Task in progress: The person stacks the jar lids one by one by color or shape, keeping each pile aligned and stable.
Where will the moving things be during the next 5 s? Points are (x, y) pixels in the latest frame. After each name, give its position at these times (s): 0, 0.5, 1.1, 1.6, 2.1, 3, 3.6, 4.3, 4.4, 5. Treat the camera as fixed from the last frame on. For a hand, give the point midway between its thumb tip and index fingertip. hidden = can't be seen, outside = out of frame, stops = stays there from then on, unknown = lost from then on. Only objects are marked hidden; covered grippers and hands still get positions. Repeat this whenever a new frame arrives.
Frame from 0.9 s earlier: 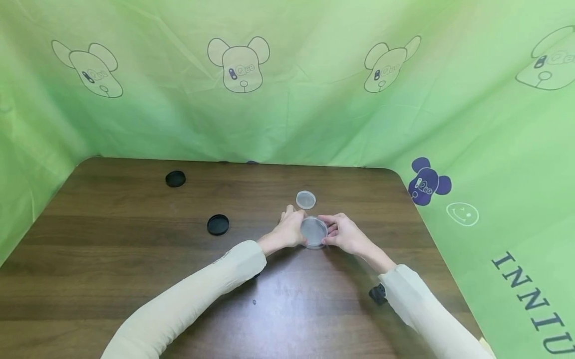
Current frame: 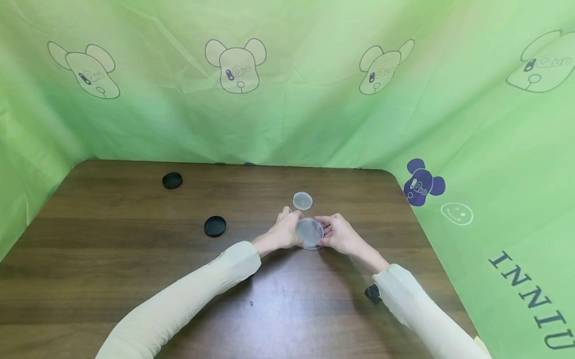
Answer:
left hand: (319, 232) (319, 229) (311, 218) (307, 209) (305, 202) (309, 198) (314, 200) stops
right hand: (332, 231) (332, 230) (330, 227) (335, 217) (336, 206) (329, 200) (322, 201) stops

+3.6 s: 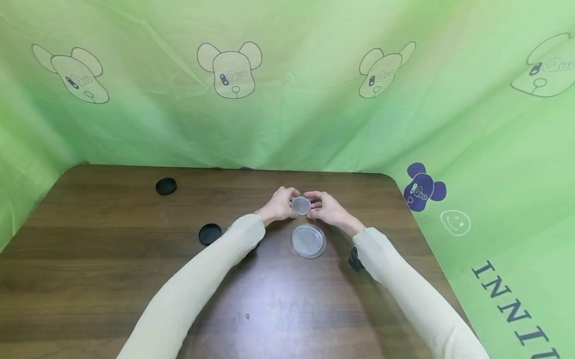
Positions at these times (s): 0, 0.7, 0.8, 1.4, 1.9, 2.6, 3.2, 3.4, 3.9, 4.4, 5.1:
small translucent lid: (301, 205) (301, 205) (301, 205) (301, 205) (302, 206) (303, 206) (306, 204) (307, 206) (308, 209) (309, 214) (310, 223)
left hand: (313, 206) (315, 207) (315, 207) (316, 205) (316, 206) (317, 207) (320, 204) (320, 205) (321, 209) (323, 213) (323, 222)
right hand: (321, 206) (319, 206) (319, 206) (319, 205) (320, 206) (322, 207) (326, 205) (325, 206) (327, 209) (329, 213) (330, 222)

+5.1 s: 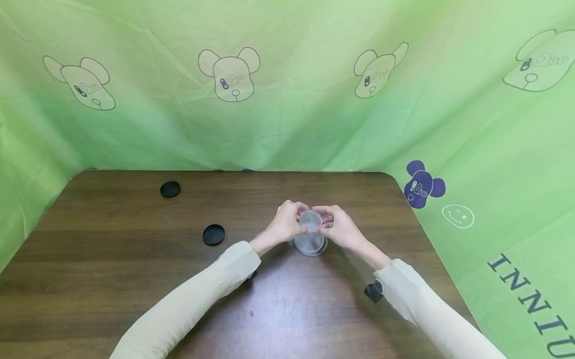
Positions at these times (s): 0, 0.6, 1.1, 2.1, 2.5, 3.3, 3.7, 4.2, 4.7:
small translucent lid: (310, 221) (310, 229) (308, 233) (306, 236) stops
left hand: (324, 221) (324, 228) (322, 233) (321, 236) (320, 237) (320, 236) (320, 236) (320, 236) (317, 230)
right hand: (330, 220) (330, 228) (328, 232) (326, 236) (326, 237) (326, 237) (326, 238) (325, 236) (326, 230)

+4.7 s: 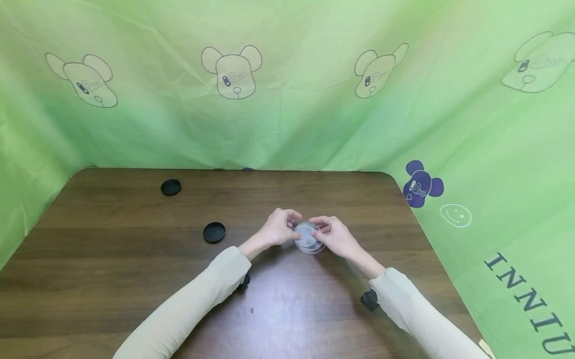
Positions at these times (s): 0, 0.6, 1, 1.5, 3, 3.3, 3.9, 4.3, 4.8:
left hand: (317, 229) (311, 223) (301, 223) (285, 223) (225, 224) (224, 226) (227, 227) (228, 231) (229, 232)
right hand: (326, 228) (324, 227) (317, 226) (311, 216) (247, 224) (241, 225) (235, 228) stops

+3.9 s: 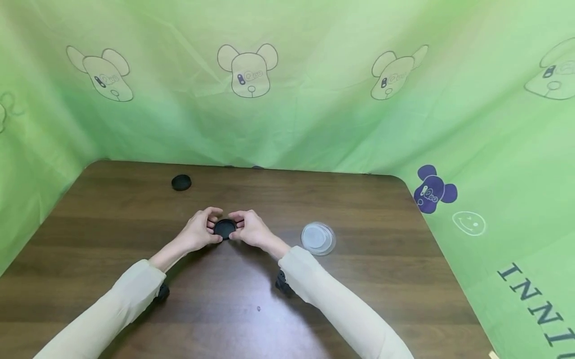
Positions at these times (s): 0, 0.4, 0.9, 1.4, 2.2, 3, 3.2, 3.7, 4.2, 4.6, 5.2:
black lid: (225, 229) (225, 229) (224, 229) (226, 230) (238, 230) (254, 234) (258, 236) (262, 240) stops
left hand: (236, 225) (237, 230) (238, 230) (239, 231) (250, 230) (267, 234) (270, 238) stops
right hand: (245, 226) (244, 228) (243, 229) (244, 229) (257, 229) (274, 233) (277, 236) (280, 238) stops

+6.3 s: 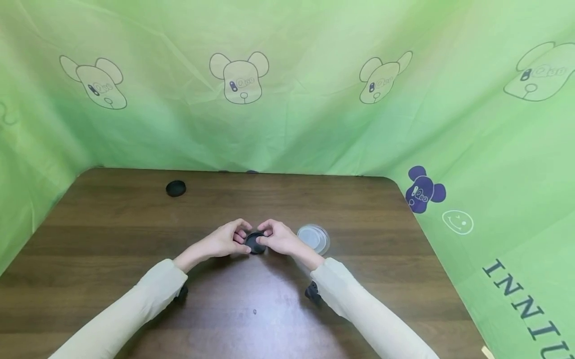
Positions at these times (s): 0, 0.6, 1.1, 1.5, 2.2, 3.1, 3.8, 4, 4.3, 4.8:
left hand: (266, 239) (247, 234) (217, 216) (201, 209) (182, 192) (178, 184) (185, 187) (188, 188) (191, 189) (192, 191)
right hand: (272, 235) (270, 232) (262, 230) (247, 225) (226, 220) (217, 193) (205, 189) (204, 189) (201, 190) (199, 189)

